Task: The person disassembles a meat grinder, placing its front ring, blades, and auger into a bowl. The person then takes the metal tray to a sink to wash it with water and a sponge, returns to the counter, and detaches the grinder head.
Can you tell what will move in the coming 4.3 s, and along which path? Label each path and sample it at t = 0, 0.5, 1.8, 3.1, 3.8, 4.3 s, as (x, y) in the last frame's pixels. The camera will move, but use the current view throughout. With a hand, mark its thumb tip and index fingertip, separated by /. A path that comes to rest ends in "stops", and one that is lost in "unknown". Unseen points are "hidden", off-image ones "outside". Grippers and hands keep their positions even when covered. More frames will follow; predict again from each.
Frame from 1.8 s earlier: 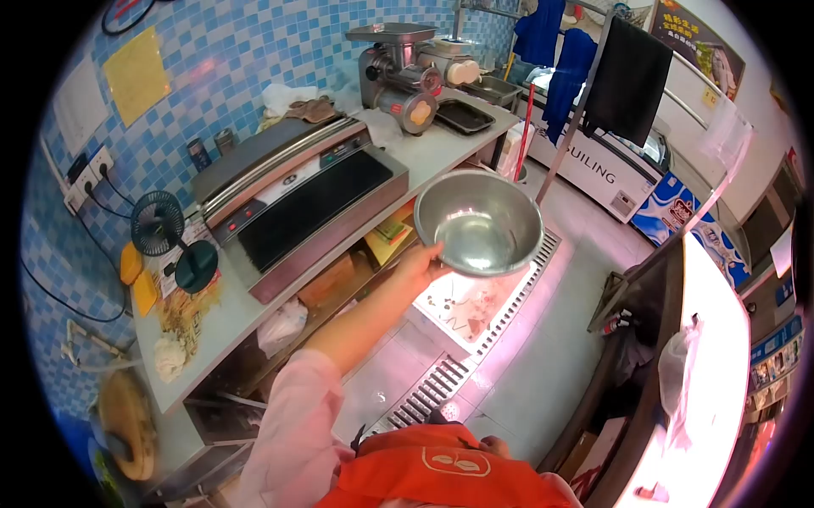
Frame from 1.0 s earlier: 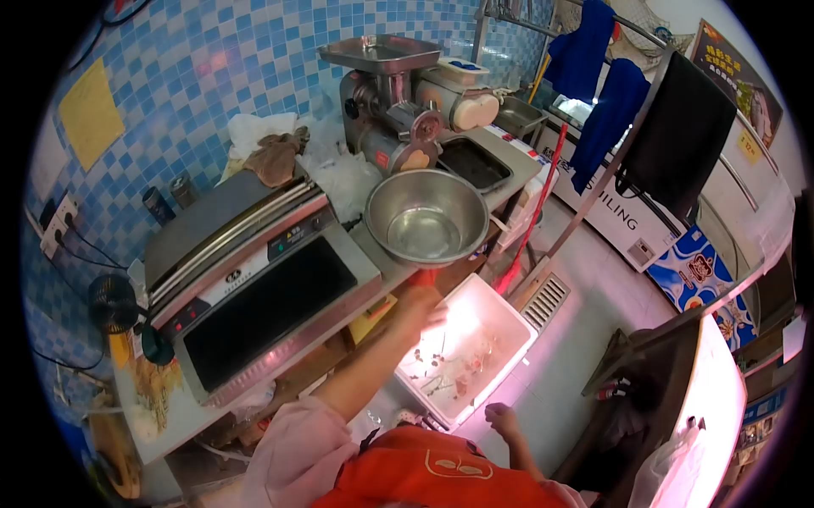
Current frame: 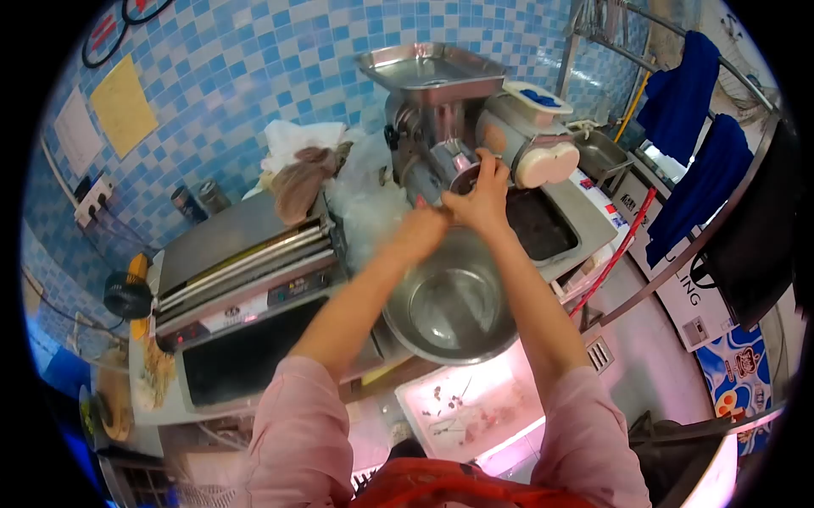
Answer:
left hand: (444, 225)/(441, 222) (473, 161)/(458, 161) (481, 155)/(470, 154) (444, 202)/(437, 207) (432, 165)/(428, 173) (433, 169)/(430, 176)
right hand: (448, 196)/(484, 148) (499, 180)/(465, 186) (506, 175)/(473, 178) (528, 181)/(493, 193) (503, 185)/(471, 189) (513, 184)/(477, 189)

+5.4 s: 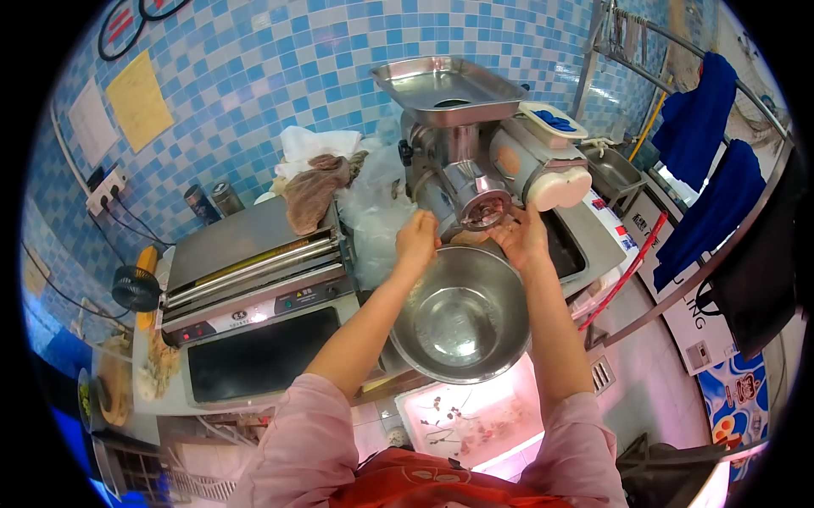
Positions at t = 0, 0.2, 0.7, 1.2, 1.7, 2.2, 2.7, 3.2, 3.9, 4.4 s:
grinder front locking ring: (485, 211) (485, 210) (486, 209) (483, 210) (470, 205) (482, 210) (469, 205) (468, 204) (484, 214) (487, 212)
left hand: (438, 217)/(440, 230) (456, 193)/(445, 192) (452, 229)/(456, 236) (465, 200)/(463, 207) (458, 223)/(463, 225) (452, 212)/(447, 210) (481, 168)/(476, 155) (463, 178)/(460, 160) (453, 210)/(451, 215) (471, 191)/(463, 195)
right hand: (533, 202)/(502, 203) (521, 202)/(486, 208) (517, 209)/(488, 214) (522, 201)/(486, 202) (510, 195)/(510, 200) (533, 210)/(501, 216) (496, 219)/(456, 207) (495, 207)/(465, 193) (525, 211)/(489, 204) (508, 207)/(482, 204)

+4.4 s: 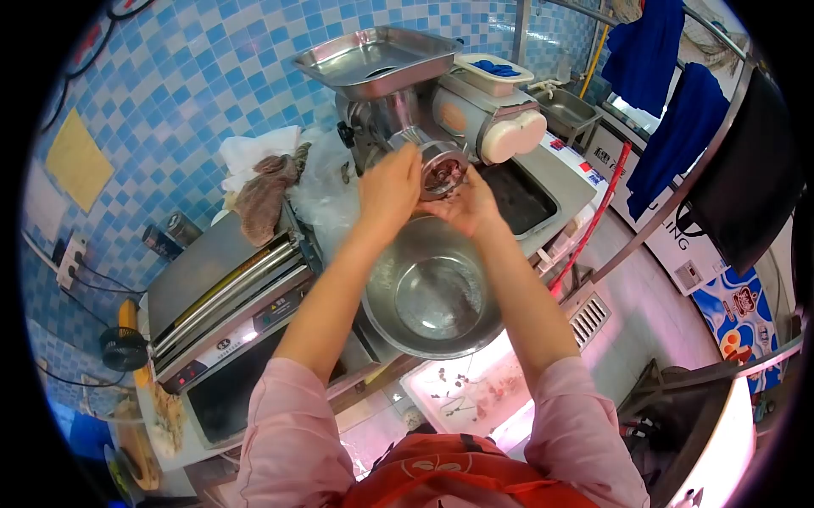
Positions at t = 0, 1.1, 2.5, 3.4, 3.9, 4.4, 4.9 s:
grinder front locking ring: (441, 175) (441, 176) (443, 177) (442, 217) (431, 277) stops
left hand: (419, 157)/(412, 164) (392, 188)/(390, 187) (393, 188)/(389, 188) (411, 216)/(423, 225) (419, 257)/(415, 255) (409, 223)/(408, 214) (405, 212)/(404, 204)
right hand: (464, 166)/(435, 169) (481, 169)/(445, 183) (481, 167)/(448, 175) (470, 197)/(461, 199) (452, 259)/(451, 256) (440, 186)/(450, 171) (435, 181)/(445, 170)

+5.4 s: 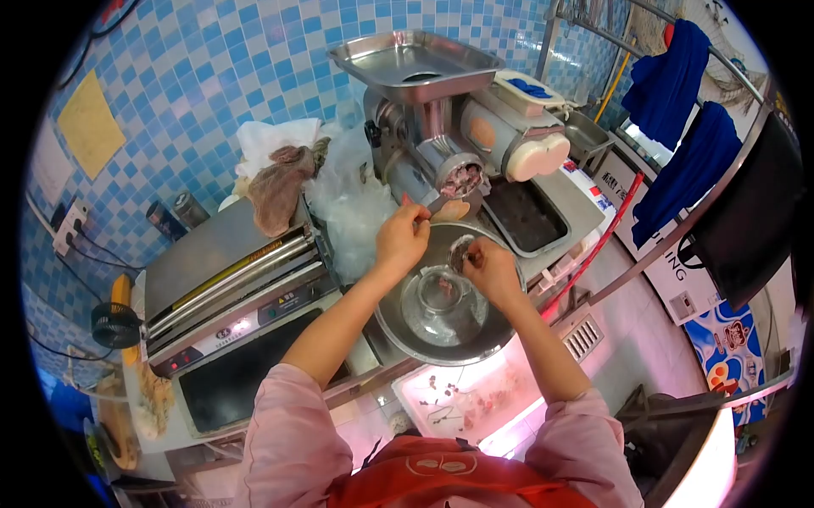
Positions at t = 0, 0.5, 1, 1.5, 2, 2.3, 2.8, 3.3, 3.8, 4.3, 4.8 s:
perforated grinder plate: (464, 253) (473, 295) stops
left hand: (425, 223)/(425, 215) (415, 251)/(414, 240) (441, 226)/(441, 212) (451, 201)/(447, 191) (455, 197)/(459, 184) (445, 205)/(448, 193) (447, 199)/(451, 187) (450, 199)/(452, 193) (457, 200)/(458, 196) (460, 200)/(458, 200) (452, 202)/(453, 197)
right hand: (470, 260)/(475, 250) (482, 286)/(481, 282) (477, 192)/(477, 176) (477, 182)/(476, 173) (479, 183)/(480, 181) (478, 185)/(478, 178) (479, 184)/(477, 171) (480, 184)/(477, 170) (481, 187)/(482, 174) (480, 186)/(482, 180) (486, 191)/(487, 182)

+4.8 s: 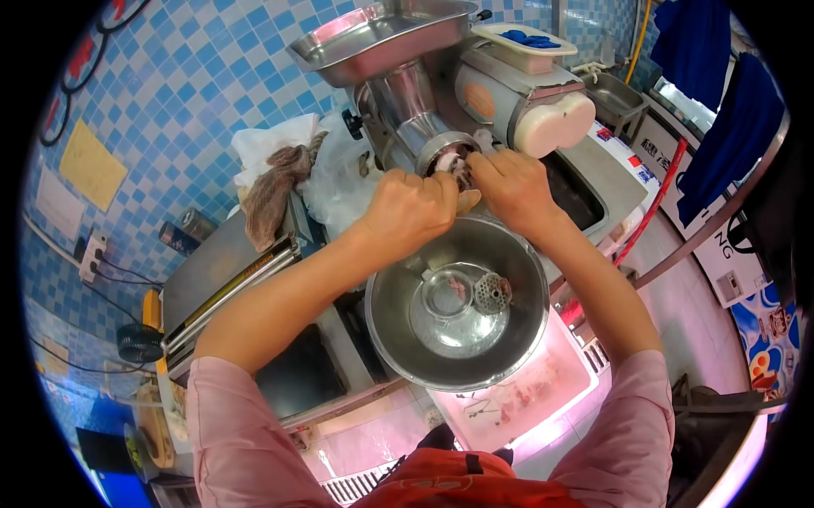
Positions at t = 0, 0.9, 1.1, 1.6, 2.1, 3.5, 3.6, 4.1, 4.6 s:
metal spiral auger: (454, 166) (456, 176) (457, 175) (459, 182) (466, 193) (502, 269) (501, 270) (517, 266) (505, 280)
cross-shaped grinder blade: (459, 175) (464, 195) (462, 198) (472, 210) (490, 239) (465, 312) (465, 312) (449, 318) (446, 334)
left hand: (435, 198)/(433, 193) (419, 197)/(439, 211) (430, 168)/(475, 185) (458, 185)/(479, 189) (478, 220)/(494, 222) (477, 315)/(464, 292) (476, 316)/(462, 290) (459, 304)/(451, 292) (452, 333)/(458, 328)
right hand: (481, 179)/(481, 167) (498, 194)/(493, 181) (498, 198)/(493, 186) (505, 208)/(498, 196) (500, 172)/(494, 188) (503, 244)/(506, 240) (502, 245)/(505, 239) (530, 229)/(529, 229) (501, 257)/(506, 251)

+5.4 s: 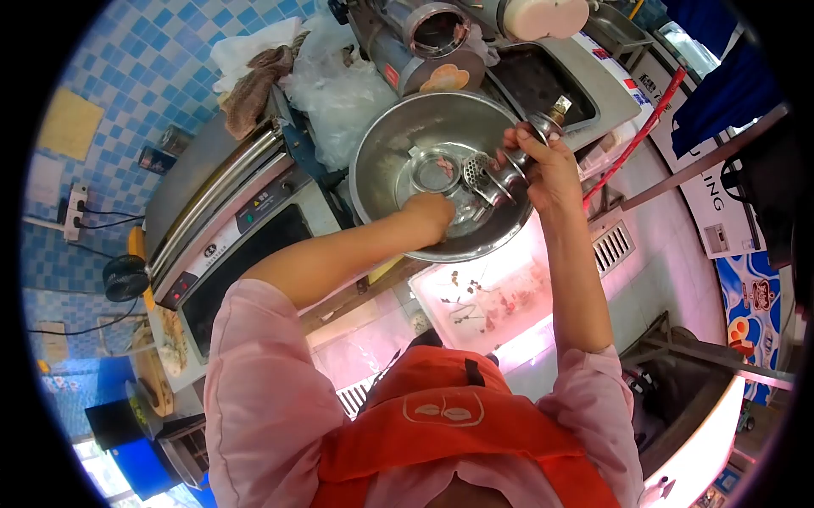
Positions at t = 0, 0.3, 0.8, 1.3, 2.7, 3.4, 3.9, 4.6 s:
metal spiral auger: (516, 159) (544, 174) (550, 188) (601, 225) (589, 211) (613, 230) (616, 240) (616, 252)
pale meat scrap: hidden hidden (406, 187) (512, 290) hidden hidden hidden hidden
left hand: (438, 238)/(436, 224) (430, 221)/(431, 215) (405, 199)/(407, 195) (501, 289)/(506, 280) (449, 171)/(448, 164) (540, 243)/(553, 238) (495, 175)/(496, 163) (498, 167)/(493, 161)
right hand: (521, 132)/(523, 128) (548, 142)/(549, 134) (557, 158)/(557, 151) (616, 196)/(612, 191) (598, 186)/(597, 177) (625, 205)/(625, 198) (627, 217)/(629, 207) (627, 230)/(629, 224)

